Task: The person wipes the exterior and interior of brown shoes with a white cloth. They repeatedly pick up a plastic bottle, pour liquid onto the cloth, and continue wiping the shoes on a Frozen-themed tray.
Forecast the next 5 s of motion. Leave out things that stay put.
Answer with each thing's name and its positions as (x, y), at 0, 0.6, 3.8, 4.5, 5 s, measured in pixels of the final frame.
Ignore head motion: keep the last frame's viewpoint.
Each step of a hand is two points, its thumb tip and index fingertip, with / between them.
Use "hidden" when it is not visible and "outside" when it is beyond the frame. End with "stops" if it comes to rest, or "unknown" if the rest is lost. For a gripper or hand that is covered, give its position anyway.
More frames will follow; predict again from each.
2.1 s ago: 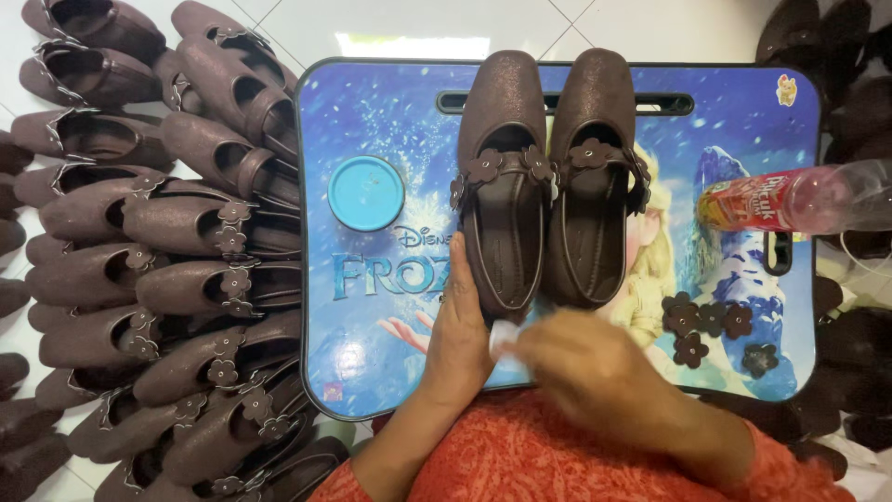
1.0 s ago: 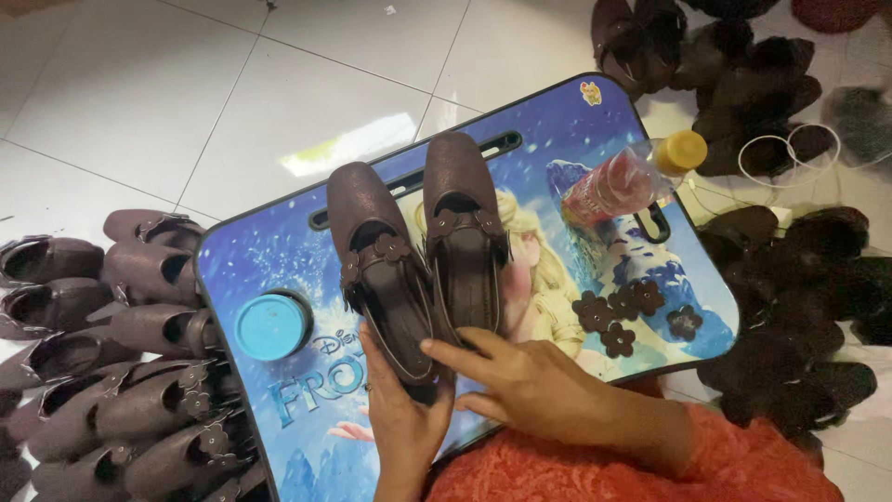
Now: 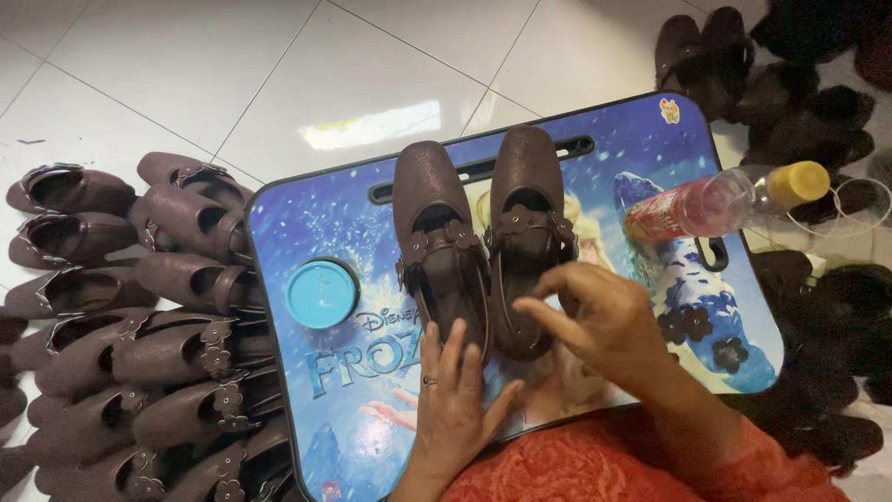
left hand: (515, 385)/(464, 344) (473, 367)/(376, 332) (391, 359)/(320, 318) (450, 364)/(392, 305) (437, 364)/(388, 306)
right hand: (524, 307)/(535, 285) (471, 401)/(472, 344) (691, 335)/(723, 299) (784, 390)/(795, 362) (505, 348)/(517, 317)

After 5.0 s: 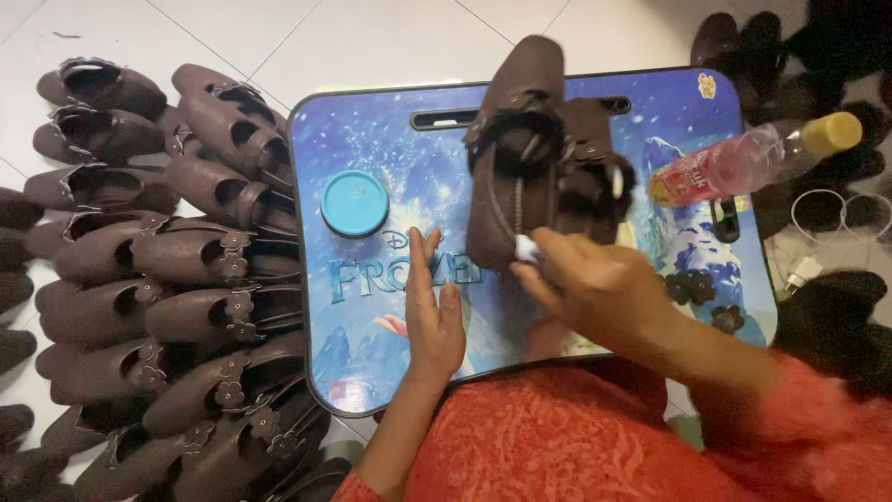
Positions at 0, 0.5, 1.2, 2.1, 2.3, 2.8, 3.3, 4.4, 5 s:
brown shoe with flower strap: (516, 151) (489, 169) (489, 169) (489, 169) (489, 169) (489, 169) (489, 169) (479, 174) (460, 170)
brown shoe with flower strap: (588, 179) (573, 190) (582, 190) stops
white cloth: (527, 251) (593, 328) (617, 297) (591, 263) (602, 253) (612, 270) (620, 272) (826, 181) (818, 183)
left hand: (452, 283)/(409, 229) (560, 319)/(549, 269) (581, 287)/(589, 264) (589, 236)/(595, 214) (601, 283)/(603, 254) (598, 283)/(582, 240) (594, 279)/(596, 258) (491, 265)/(483, 249) (455, 245)/(442, 226)
right hand: (517, 277)/(533, 249) (597, 272)/(570, 253) (602, 319)/(604, 278) (618, 288)/(606, 279) (603, 290)/(602, 269) (610, 281)/(615, 258) (608, 290)/(620, 255) (850, 168)/(867, 148) (797, 152)/(814, 136)

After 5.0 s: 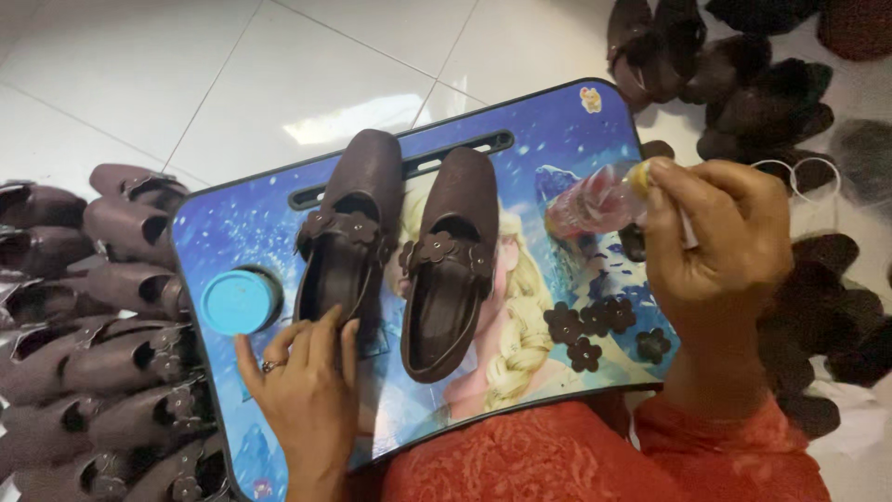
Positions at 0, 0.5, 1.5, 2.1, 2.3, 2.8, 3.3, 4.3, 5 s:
brown shoe with flower strap: (449, 262) (453, 260) (466, 283) (483, 295) (498, 310) (502, 350) (492, 355) (424, 341) (482, 281)
white cloth: (680, 216) (736, 179) (673, 189) (637, 164) (636, 175) (623, 227) (483, 264) (412, 301) (536, 380)
plastic bottle with yellow cap: (599, 201) (626, 187) (590, 191) (581, 200) (581, 199) stops
left hand: (350, 323)/(332, 306) (412, 266)/(408, 264) (443, 292)/(427, 295) (461, 217)/(407, 189) (467, 229)/(413, 206) (492, 307)/(476, 245) (488, 315)/(462, 258) (314, 286)/(390, 250) (455, 169)/(441, 163)
right hand: (654, 184)/(664, 167) (703, 149)/(736, 141) (636, 181)/(676, 148) (657, 180)/(651, 159) (652, 182)/(648, 172) (641, 219)/(649, 195) (481, 263)/(465, 247) (431, 310)/(419, 301) (534, 343)/(528, 328)

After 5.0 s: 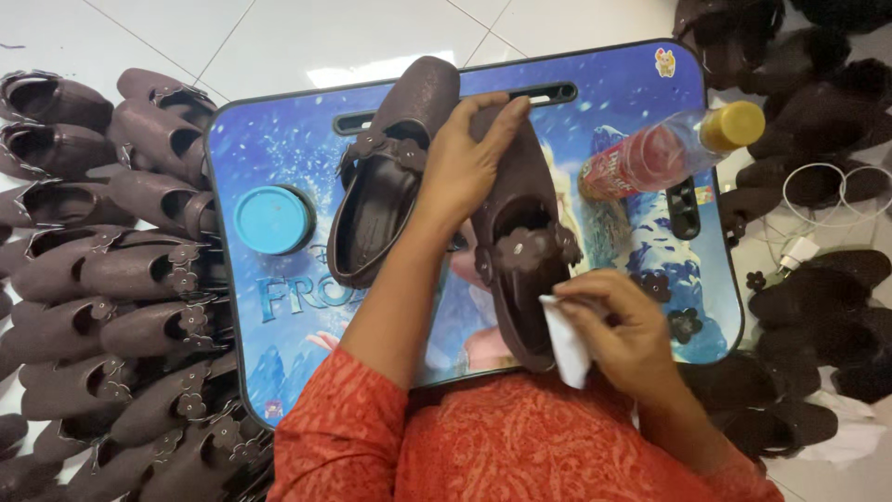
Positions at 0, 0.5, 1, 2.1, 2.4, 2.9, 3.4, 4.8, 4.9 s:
brown shoe with flower strap: (521, 237) (511, 234) (508, 226) (496, 216) (491, 207) (484, 205) (483, 221) (476, 244) (479, 243)
white cloth: (566, 339) (592, 295) hidden (539, 258) (503, 262) (476, 264) (790, 185) (842, 172) (805, 160)
plastic bottle with yellow cap: (666, 152) (666, 152) (666, 152) (666, 152) (666, 152) (666, 152) (666, 152) (697, 156) (680, 147)
left hand: (519, 112)/(497, 109) (487, 276)/(455, 229) (557, 355)/(472, 267) (492, 307)/(431, 240) (430, 278)/(416, 227) (405, 275)/(429, 242) (399, 276)/(445, 267) (471, 325)/(438, 267) (479, 325)/(445, 264)
right hand: (569, 304)/(565, 287) (585, 286)/(583, 265) (523, 291)/(522, 291) (538, 240)/(555, 230) (494, 279)/(513, 239) (495, 267)/(481, 254) (817, 166)/(836, 142) (810, 146)/(831, 143) (762, 136)/(808, 116)

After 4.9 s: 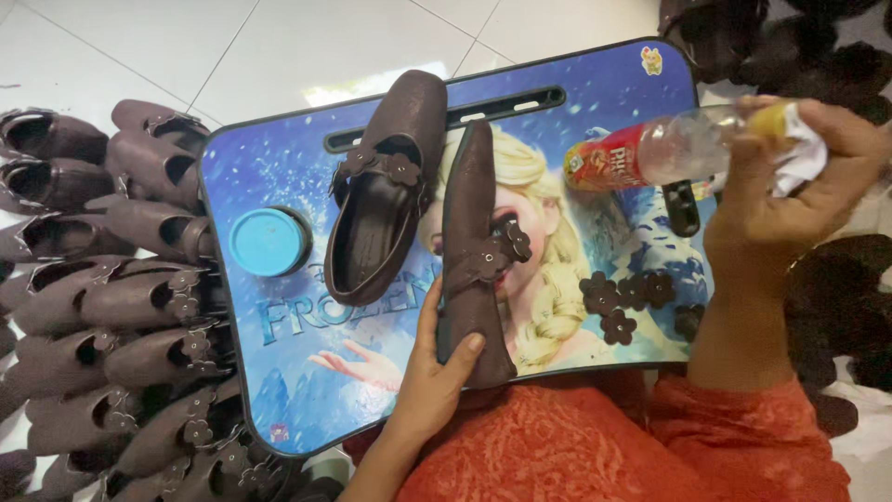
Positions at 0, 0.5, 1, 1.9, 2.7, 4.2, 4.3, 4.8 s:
brown shoe with flower strap: (477, 254) (483, 253) (488, 250) (496, 221) (513, 221) (469, 250) (466, 255) (466, 264)
white cloth: (800, 153) (585, 242) (529, 318) (500, 358) (531, 328) (507, 323) (526, 281) (492, 260)
plastic bottle with yellow cap: (672, 148) (634, 138) stops
left hand: (481, 337)/(444, 277) (492, 334)/(447, 270) (457, 324)/(447, 269) (448, 273)/(511, 254) (471, 265)/(517, 243) (404, 314)/(477, 302) (401, 320)/(478, 312) (404, 320)/(479, 312)
right hand: (754, 132)/(799, 109) (604, 241)/(599, 233) (531, 308)/(517, 291) (529, 358)/(518, 352) (541, 341)/(538, 337) (519, 307)/(523, 295) (527, 281)/(530, 268) (506, 272)/(497, 260)

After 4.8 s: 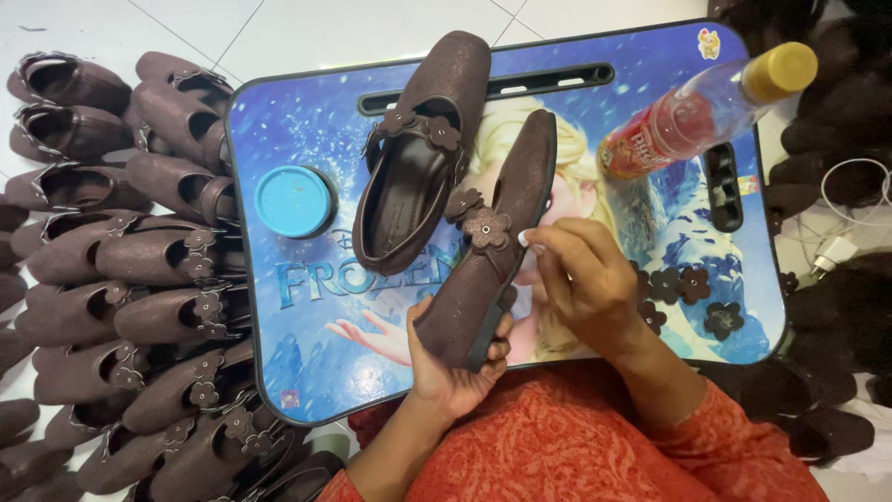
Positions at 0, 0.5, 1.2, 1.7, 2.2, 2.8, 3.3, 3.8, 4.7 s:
brown shoe with flower strap: (493, 244) (485, 241) (483, 242) (478, 243) (483, 244) (517, 247) (521, 234) (541, 254) (489, 297)
white cloth: (525, 240) (505, 292) (551, 195) (546, 217) (554, 190) (591, 264) (507, 312) (521, 329) (555, 243)
left hand: (426, 296)/(503, 295) (424, 289)/(498, 291) (425, 291)/(499, 291) (422, 289)/(496, 289) (422, 291)/(499, 293) (482, 341)/(463, 266) (506, 339)/(462, 257) (519, 356)/(480, 269) (453, 384)/(433, 301)
right hand: (539, 253)/(531, 239) (525, 289)/(518, 276) (553, 190)/(550, 177) (549, 224)/(542, 214) (555, 197)/(551, 182) (582, 261)/(580, 250) (509, 315)/(502, 306) (545, 349)/(535, 339) (554, 245)/(547, 228)

